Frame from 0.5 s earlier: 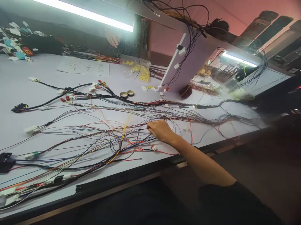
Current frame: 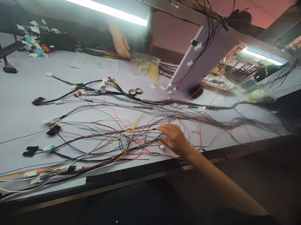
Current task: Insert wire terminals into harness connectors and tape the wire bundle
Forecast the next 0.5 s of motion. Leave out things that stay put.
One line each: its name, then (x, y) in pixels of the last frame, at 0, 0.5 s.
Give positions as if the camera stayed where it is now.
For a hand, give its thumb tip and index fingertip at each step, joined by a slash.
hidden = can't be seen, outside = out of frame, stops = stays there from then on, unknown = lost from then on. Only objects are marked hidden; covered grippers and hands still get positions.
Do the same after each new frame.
multicolored wire harness with connectors: (101, 157) (108, 157)
right hand: (158, 139)/(156, 130) (145, 152)/(147, 147)

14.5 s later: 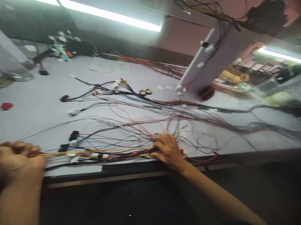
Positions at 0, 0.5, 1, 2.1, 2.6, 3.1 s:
multicolored wire harness with connectors: (118, 153) (109, 158) (81, 159) (111, 152) (115, 154) (114, 154)
right hand: (151, 152)/(154, 146) (78, 136)/(77, 137) outside (31, 174)/(35, 157) (112, 148)/(115, 149) (112, 118)/(111, 120)

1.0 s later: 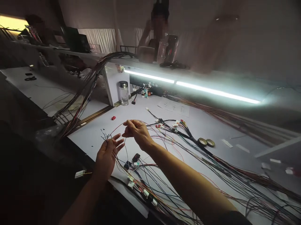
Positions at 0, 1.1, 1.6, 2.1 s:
multicolored wire harness with connectors: (153, 194) (167, 198) (170, 205) (168, 203)
left hand: (113, 140)/(116, 142) (106, 138)/(102, 143) unknown
right hand: (126, 120)/(124, 126) (119, 178)/(122, 163) (169, 195)/(169, 197) (176, 158)/(172, 159)

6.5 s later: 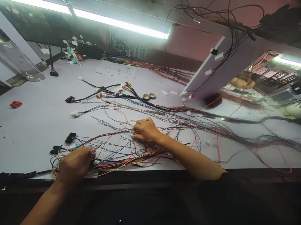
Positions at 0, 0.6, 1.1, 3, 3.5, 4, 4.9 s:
multicolored wire harness with connectors: (120, 159) (122, 158) (124, 160) (117, 158) (115, 158) (114, 156) (114, 153)
right hand: (133, 136)/(135, 132) (130, 140)/(135, 135) (132, 141)/(128, 140) (138, 124)/(136, 130) (132, 115)/(129, 117) (135, 154)/(136, 132) unknown

